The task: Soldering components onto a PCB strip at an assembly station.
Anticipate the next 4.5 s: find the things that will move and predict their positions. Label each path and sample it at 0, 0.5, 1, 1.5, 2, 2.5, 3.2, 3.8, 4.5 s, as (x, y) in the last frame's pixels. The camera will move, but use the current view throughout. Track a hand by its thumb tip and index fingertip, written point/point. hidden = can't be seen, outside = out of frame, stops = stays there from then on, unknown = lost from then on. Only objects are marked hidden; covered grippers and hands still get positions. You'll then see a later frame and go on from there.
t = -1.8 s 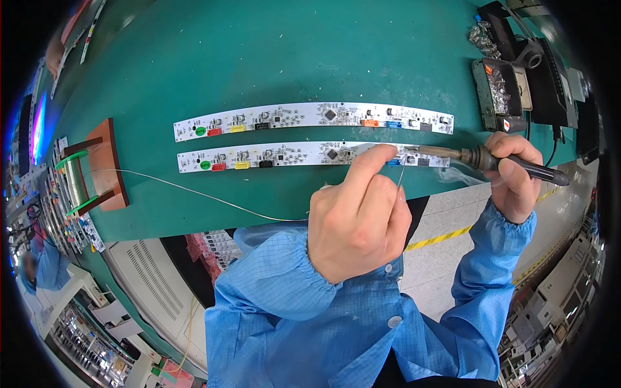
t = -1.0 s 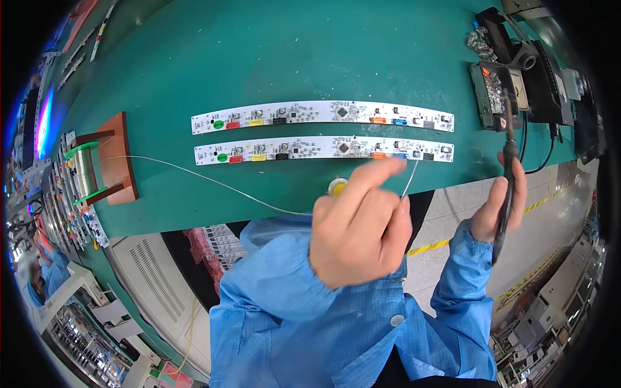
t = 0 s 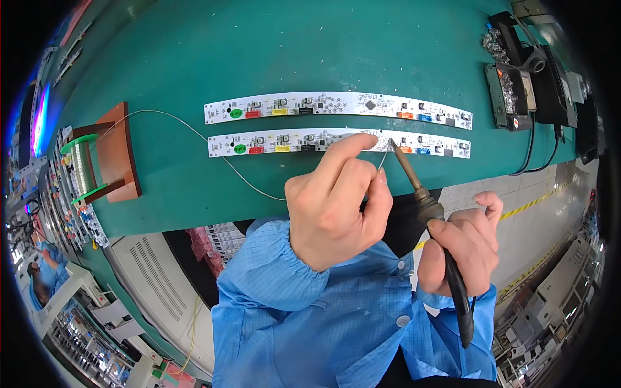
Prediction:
soldering iron: (430, 210) (430, 207) (437, 206) (524, 158) (496, 192) (446, 218) (438, 213) (437, 213) (529, 170)
white PCB strip: (336, 137) (336, 137) (336, 137) (336, 137) (336, 137) (333, 129) (329, 128) (348, 157) (348, 157)
solder wire: (238, 175) (238, 173) (239, 172) (240, 173) (256, 167) (260, 160) (258, 158) stops
left hand: (372, 172)/(367, 177) (376, 170)/(368, 178) (374, 170)/(370, 177) (375, 180)/(378, 180) (392, 172)/(390, 178) (389, 160)/(389, 160) (388, 154)/(387, 156) (392, 153)/(390, 156) (392, 170)/(395, 173)
right hand: (430, 231)/(434, 222) (431, 228)/(434, 218) (440, 227)/(440, 218) (525, 185)/(527, 162) (513, 238)/(508, 202) (445, 246)/(452, 229) (435, 239)/(445, 223) (435, 238)/(443, 223) (514, 195)/(528, 170)

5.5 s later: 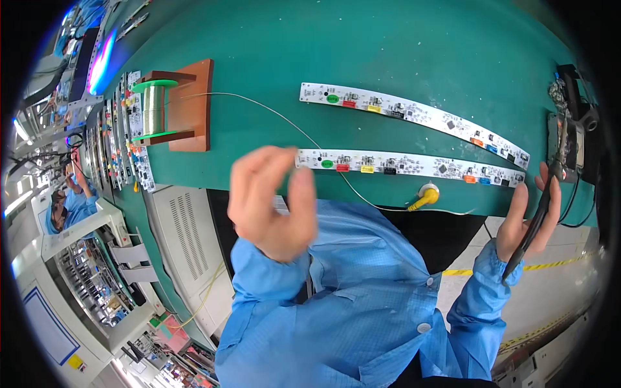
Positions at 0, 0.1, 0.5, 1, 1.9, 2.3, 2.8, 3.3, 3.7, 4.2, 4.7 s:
soldering iron: (554, 173) (551, 169) (557, 176) (573, 201) (576, 204) (576, 203) (576, 202) (576, 201) (577, 197) (524, 160) (535, 159)
white PCB strip: (422, 165) (422, 165) (434, 169) (437, 169) (437, 169) (437, 169) (437, 169) (437, 169) (437, 169) (437, 169) (439, 164)
small metal spring: hidden hidden hidden hidden hidden hidden hidden (543, 62) (519, 65) (461, 76) (345, 117)
left hand: (301, 171)/(296, 152) (281, 163)/(276, 146) (303, 160)/(299, 150) (375, 104)/(389, 87) (549, 74)/(551, 72) (552, 70)/(550, 68) (551, 77)/(551, 74) (547, 61)/(540, 55) (557, 58)/(554, 63) (373, 95)/(385, 73) (334, 126)/(340, 105)
right hand: (525, 187)/(555, 176) (523, 183)/(551, 171) (529, 191)/(556, 183) (542, 202)/(573, 201) (547, 204)/(577, 213) (547, 204)/(578, 212) (547, 206)/(578, 210) (549, 205)/(579, 209) (554, 198)/(573, 198) (496, 183)/(525, 168) (504, 184)/(534, 162)

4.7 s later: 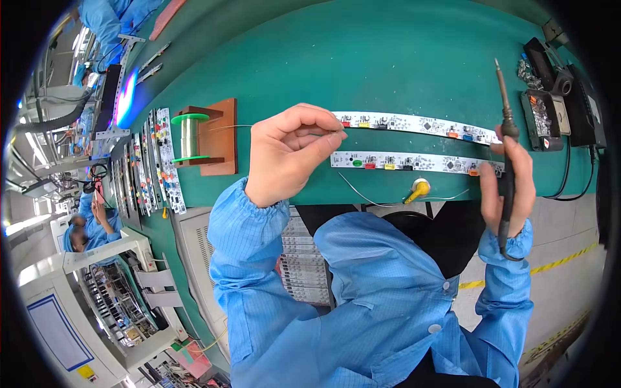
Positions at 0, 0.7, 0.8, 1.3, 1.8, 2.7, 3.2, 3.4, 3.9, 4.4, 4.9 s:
soldering iron: (509, 134) (461, 143) (460, 149) (455, 151) (451, 139) (449, 140) (454, 143) stops
white PCB strip: (432, 163) (428, 167) (428, 166) (423, 163) (431, 153) (426, 155) (421, 155) (422, 157) (420, 154) (418, 155) (426, 155)
small metal spring: (343, 131) (342, 157) (345, 157) hidden hidden hidden hidden hidden hidden hidden hidden
left hand: (337, 139)/(339, 122) (331, 160)/(338, 147) (333, 164)/(341, 149) (342, 143)/(355, 140) (363, 160)/(373, 149) (330, 143)/(342, 138) (312, 140)/(319, 129) (313, 145)/(319, 132) (326, 145)/(332, 133) (330, 140)/(336, 130) (326, 148)/(330, 140)
right hand: (489, 165)/(506, 135) (454, 170)/(450, 150) (453, 170)/(447, 157) (456, 172)/(451, 162) (455, 165)/(450, 150) (451, 165)/(448, 152) (454, 166)/(450, 151) (454, 166)/(449, 155) (453, 165)/(447, 153) (453, 167)/(446, 154) (455, 166)/(451, 152)

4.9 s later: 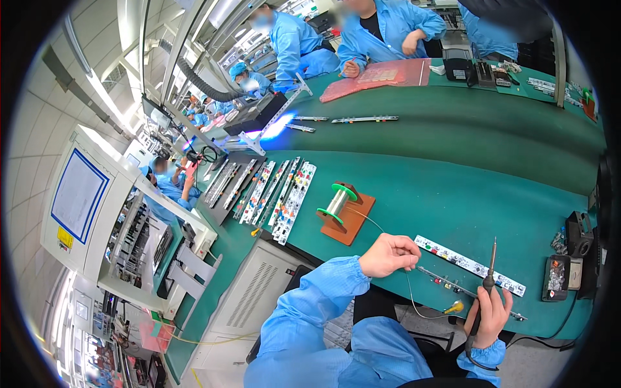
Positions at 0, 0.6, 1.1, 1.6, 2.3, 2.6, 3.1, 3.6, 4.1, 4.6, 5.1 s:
soldering iron: (488, 283) (485, 284) (485, 283) (484, 284) (482, 283) (487, 279) (483, 283) (490, 298) (488, 300) stops
left hand: (415, 261)/(419, 257) (411, 261)/(413, 259) (407, 257)/(406, 253) (337, 356)/(340, 355) (304, 368)/(307, 369) (394, 346)/(396, 345) (407, 307)/(416, 302) (410, 267)/(418, 265) (423, 268)/(428, 268) (426, 272)/(432, 273) (424, 277)/(434, 278)
right hand: (482, 301)/(483, 289) (481, 301)/(481, 288) (480, 301)/(482, 287) (477, 301)/(478, 289) (476, 300)/(476, 289) (480, 299)/(484, 283) (480, 298)/(478, 286) (477, 307)/(476, 298) (479, 309)/(476, 298) stops

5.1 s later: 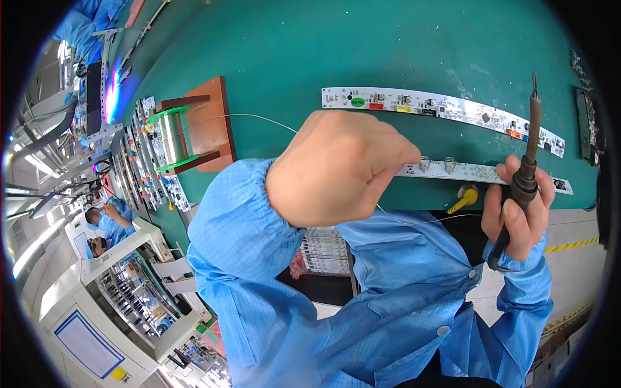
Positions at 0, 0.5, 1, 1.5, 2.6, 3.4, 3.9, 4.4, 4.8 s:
soldering iron: (524, 186) (522, 174) (518, 153) (509, 139) (526, 147) (537, 121) (532, 201) (530, 206) (527, 158)
white PCB strip: (473, 172) (473, 168) (490, 170) (475, 157) (492, 177) (491, 156) (498, 167) stops
solder wire: (291, 129) (291, 129) (291, 129) (291, 129) (291, 129) (313, 177) (331, 235) (303, 204) (289, 189)
left hand: (386, 163)/(407, 160) (386, 169)/(410, 151) (404, 171)/(416, 159) (394, 160)/(407, 151) (412, 171)/(424, 167) (468, 234)/(472, 223) (490, 262)/(487, 261) (434, 255)/(432, 253) (409, 193)/(402, 204)
right hand: (501, 188)/(509, 200) (504, 182)/(509, 184) (508, 173)/(511, 166) (503, 161)/(505, 152) (520, 177)/(526, 161) (519, 153)/(532, 132) (512, 231)/(535, 209) (493, 229)/(530, 227) (561, 202)/(544, 158)

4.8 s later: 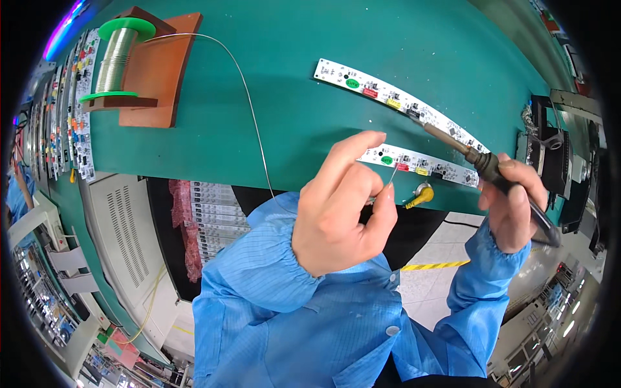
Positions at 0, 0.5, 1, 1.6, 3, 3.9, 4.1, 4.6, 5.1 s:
soldering iron: (488, 166) (473, 165) (473, 159) (473, 160) (524, 212) (527, 204) (522, 202) (516, 198) (520, 223)
white PCB strip: (451, 172) (451, 172) (451, 172) (451, 172) (451, 172) (434, 168) (436, 168) (431, 172) (442, 186)
solder wire: (262, 150) (265, 142) (267, 143) (267, 143) (265, 79) (246, 54) (249, 51) (248, 42) (243, 58)
small metal spring: hidden hidden hidden hidden hidden hidden hidden (385, 136) (396, 145)
left hand: (378, 183)/(374, 191) (377, 181)/(371, 189) (381, 174)/(377, 181) (383, 174)/(378, 180) (317, 140)/(321, 127) (301, 131)/(300, 117) (307, 127)/(303, 122) (297, 130)/(299, 123) (260, 140)/(253, 114)
right hand: (518, 196)/(499, 168) (502, 175)/(485, 161) (499, 160)/(481, 149) (500, 163)/(484, 152) (516, 227)/(527, 209) (508, 219)/(528, 209) (513, 221)/(523, 208) (483, 204)/(515, 202) (487, 217)/(522, 229)

